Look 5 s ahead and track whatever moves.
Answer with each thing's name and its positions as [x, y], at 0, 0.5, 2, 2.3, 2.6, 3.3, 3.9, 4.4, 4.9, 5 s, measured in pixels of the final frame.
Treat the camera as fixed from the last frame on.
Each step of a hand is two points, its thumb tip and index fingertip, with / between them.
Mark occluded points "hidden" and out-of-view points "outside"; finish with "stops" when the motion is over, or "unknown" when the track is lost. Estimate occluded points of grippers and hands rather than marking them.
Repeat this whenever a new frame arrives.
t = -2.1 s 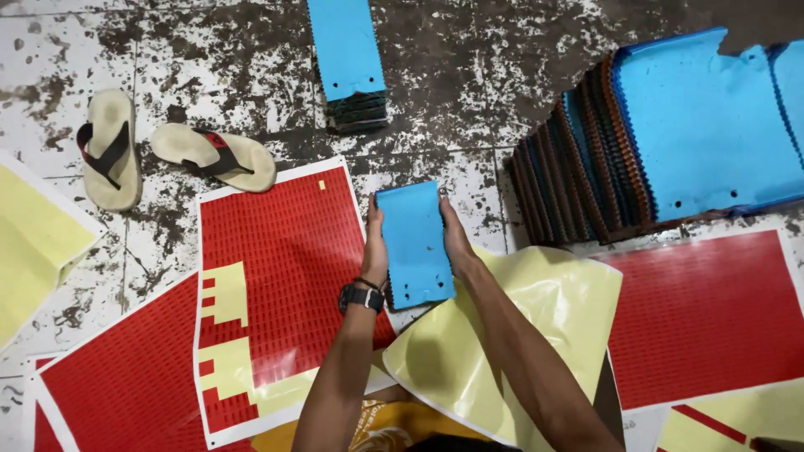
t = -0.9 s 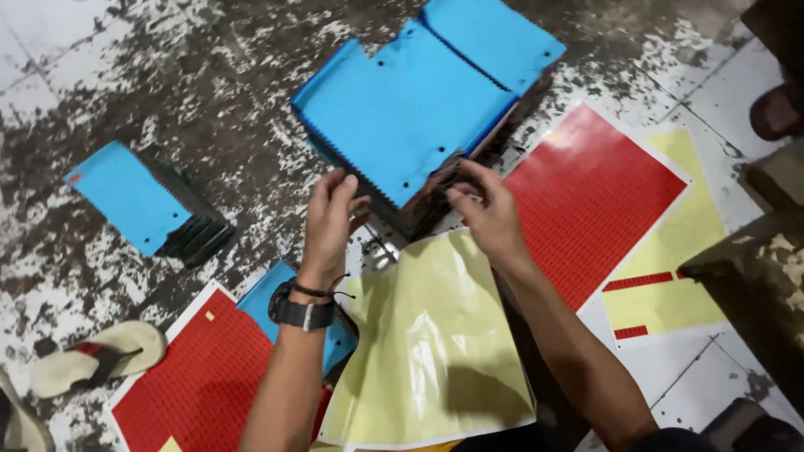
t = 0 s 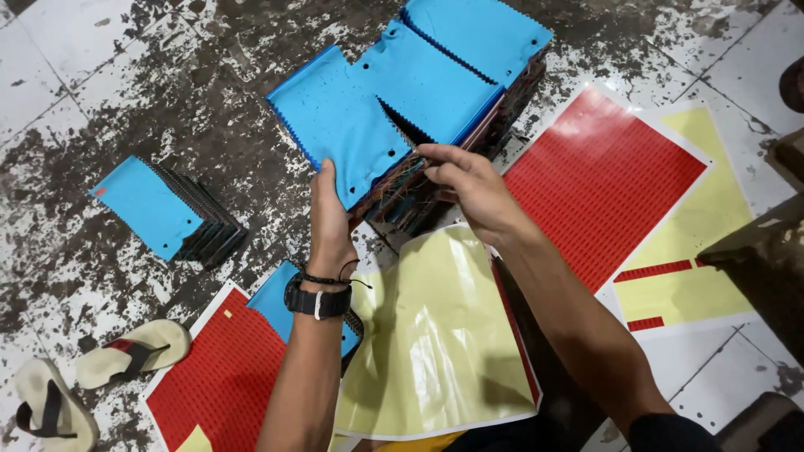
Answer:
thick stack of blue-topped fabric swatches: [342, 128] [340, 119] [361, 145] [348, 153] [315, 165] [257, 348] [272, 336] [278, 329] stops
left hand: [322, 152]/[320, 167] [322, 137]/[324, 153] [317, 115]/[335, 128] [300, 124]/[316, 122] [250, 126]/[284, 118] [196, 331]/[223, 310] [238, 307]/[252, 304] [223, 304]/[230, 298] [225, 296]/[238, 296] [231, 298]/[244, 298]
right hand: [430, 175]/[421, 146] [430, 125]/[421, 135] [415, 179]/[422, 175] [438, 151]/[421, 177] [374, 130]/[349, 150] [239, 338]/[265, 294] [253, 324]/[282, 280] [268, 290]/[295, 275] [236, 294]/[278, 285] [240, 293]/[282, 283]

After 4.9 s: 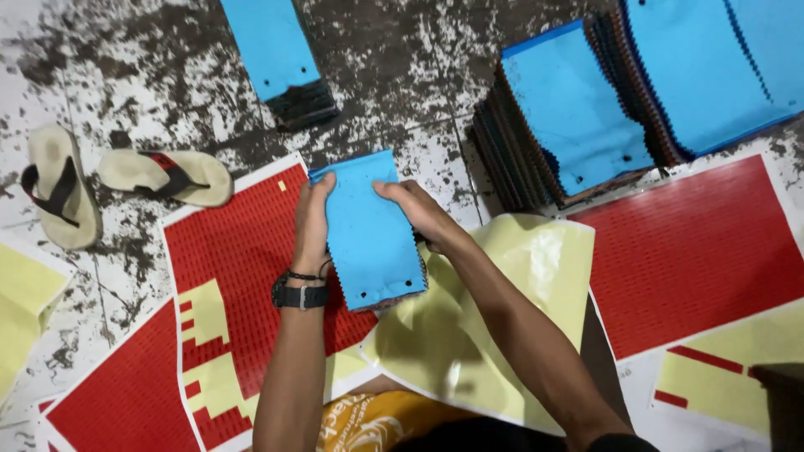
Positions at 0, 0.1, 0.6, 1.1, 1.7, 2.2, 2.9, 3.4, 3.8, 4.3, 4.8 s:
left hand: [336, 171]/[335, 176] [340, 176]/[341, 182] [330, 177]/[313, 180] [317, 186]/[321, 156] [335, 226]/[318, 208] [373, 246]/[344, 206] [325, 209]/[297, 186] [342, 213]/[330, 172] [349, 211]/[342, 167] [355, 213]/[336, 169] [346, 219]/[330, 179]
right hand: [357, 176]/[374, 187] [359, 177]/[377, 187] [362, 181]/[386, 179] [409, 173]/[401, 142] [382, 168]/[373, 158] [336, 152]/[330, 122] [362, 194]/[349, 154] [353, 214]/[336, 177] [367, 184]/[354, 139] [348, 212]/[331, 173] [365, 187]/[371, 146]

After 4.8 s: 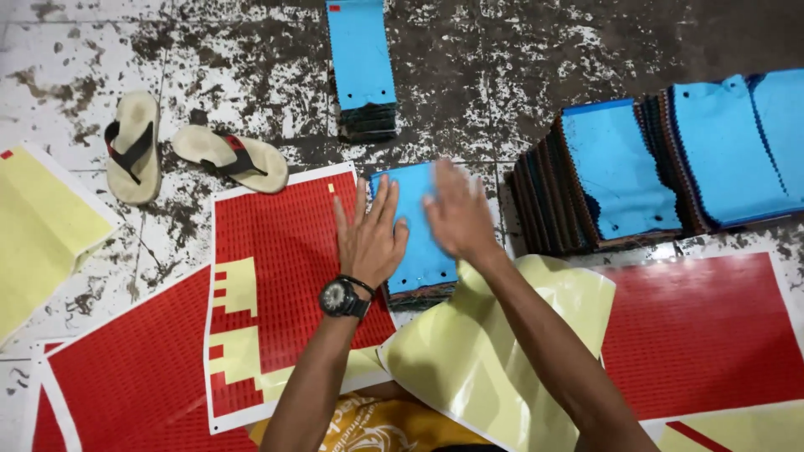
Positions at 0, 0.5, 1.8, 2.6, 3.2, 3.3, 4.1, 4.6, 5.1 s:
yellow backing sheet with a strip of red stickers: [502, 354] [502, 354] [507, 332] [505, 322] [511, 327] [513, 327] [508, 327] [517, 328] [515, 325]
left hand: [401, 220]/[395, 183] [375, 181]/[365, 173] [540, 399]/[562, 353] [562, 425]/[579, 419] [574, 442]/[576, 424] [579, 427]/[572, 421] [547, 419]/[575, 401] [573, 426]/[578, 393] [552, 416]/[582, 384]
right hand: [423, 197]/[433, 164] [428, 173]/[443, 158] [567, 426]/[578, 417] [543, 430]/[557, 427] [556, 443]/[568, 434] [548, 440]/[562, 427] [556, 429]/[567, 428] [563, 430]/[572, 424] [549, 419]/[566, 419]

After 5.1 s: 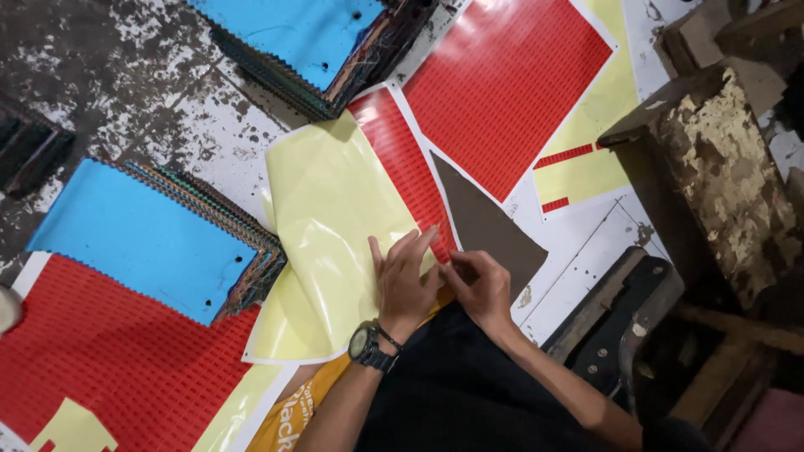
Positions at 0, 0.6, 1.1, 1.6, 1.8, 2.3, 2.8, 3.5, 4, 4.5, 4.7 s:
left hand: [437, 266]/[434, 226] [451, 272]/[424, 226] [428, 262]/[435, 227] [432, 259]/[439, 230] [452, 272]/[423, 227] [440, 252]/[435, 223] [433, 270]/[434, 229] [413, 242]/[394, 214] [411, 251]/[395, 225] [420, 251]/[414, 205] [420, 247]/[414, 196]
right hand: [439, 267]/[451, 253] [454, 273]/[457, 260] [447, 267]/[454, 251] [441, 262]/[451, 256] [444, 275]/[449, 265] [443, 258]/[455, 245] [442, 254]/[452, 237] [445, 262]/[450, 257] [458, 245]/[462, 233] [442, 240]/[446, 233] [442, 240]/[447, 234]

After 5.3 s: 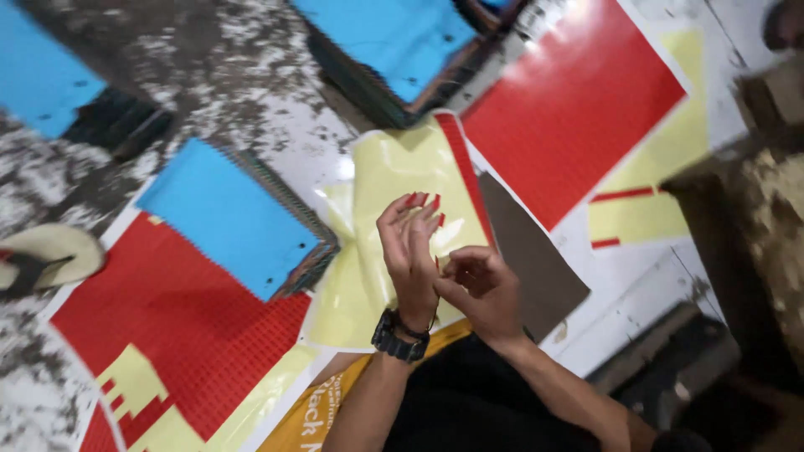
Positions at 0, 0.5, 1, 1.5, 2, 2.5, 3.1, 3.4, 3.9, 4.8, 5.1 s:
small red sticker: hidden [204, 293] [182, 241] [142, 208] [143, 205] [145, 203] hidden hidden hidden hidden hidden
small red sticker: hidden hidden hidden hidden hidden hidden [145, 218] [158, 201] [158, 200] [156, 198] hidden
small red sticker: hidden [237, 373] hidden hidden hidden hidden hidden hidden hidden [153, 283] [147, 285]
left hand: [418, 220]/[406, 197] [172, 307]/[217, 281] [147, 290]/[131, 259] [167, 236]/[158, 222] [160, 233]/[150, 210] [144, 237]/[129, 209] [133, 240]/[112, 207] [140, 249]/[136, 219] [152, 230]/[166, 204] [109, 256]/[82, 230] [103, 252]/[75, 227]
right hand: [434, 282]/[450, 255] [245, 274]/[234, 273] [205, 235]/[203, 235] [161, 198]/[158, 199] [193, 202]/[183, 192] [167, 176]/[183, 174] [160, 215]/[152, 216] [166, 198]/[162, 202] [185, 200]/[182, 196] [160, 182]/[176, 179] [188, 201]/[197, 200]

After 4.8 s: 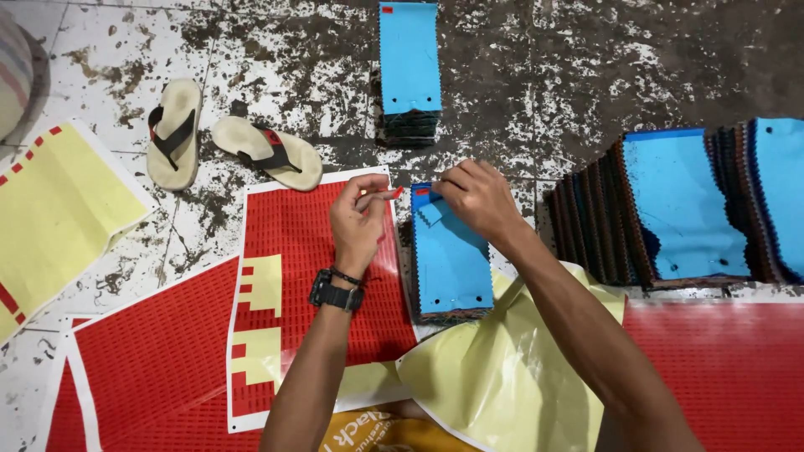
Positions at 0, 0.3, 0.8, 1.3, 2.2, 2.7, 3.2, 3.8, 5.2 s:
small red sticker: [397, 192] [401, 194] [422, 199] hidden hidden hidden hidden hidden hidden
small red sticker: hidden hidden hidden hidden [417, 204] [425, 191] [428, 191] hidden hidden
small red sticker: [381, 239] [381, 238] hidden hidden [393, 235] hidden hidden [405, 229] [429, 189]
left hand: [376, 202]/[386, 178] [380, 198]/[388, 174] [389, 199]/[403, 177] [402, 207]/[421, 194] [396, 193]/[403, 165] [392, 202]/[409, 195] [403, 203]/[423, 196] [417, 177]/[417, 161] [399, 207]/[424, 194]
right hand: [435, 185]/[443, 190] [439, 209]/[446, 212] [435, 208]/[429, 206] [435, 206]/[431, 203] [431, 209]/[427, 204] [436, 200]/[433, 199] [445, 193]/[442, 175] [431, 218]/[423, 207] [446, 191]/[443, 173]

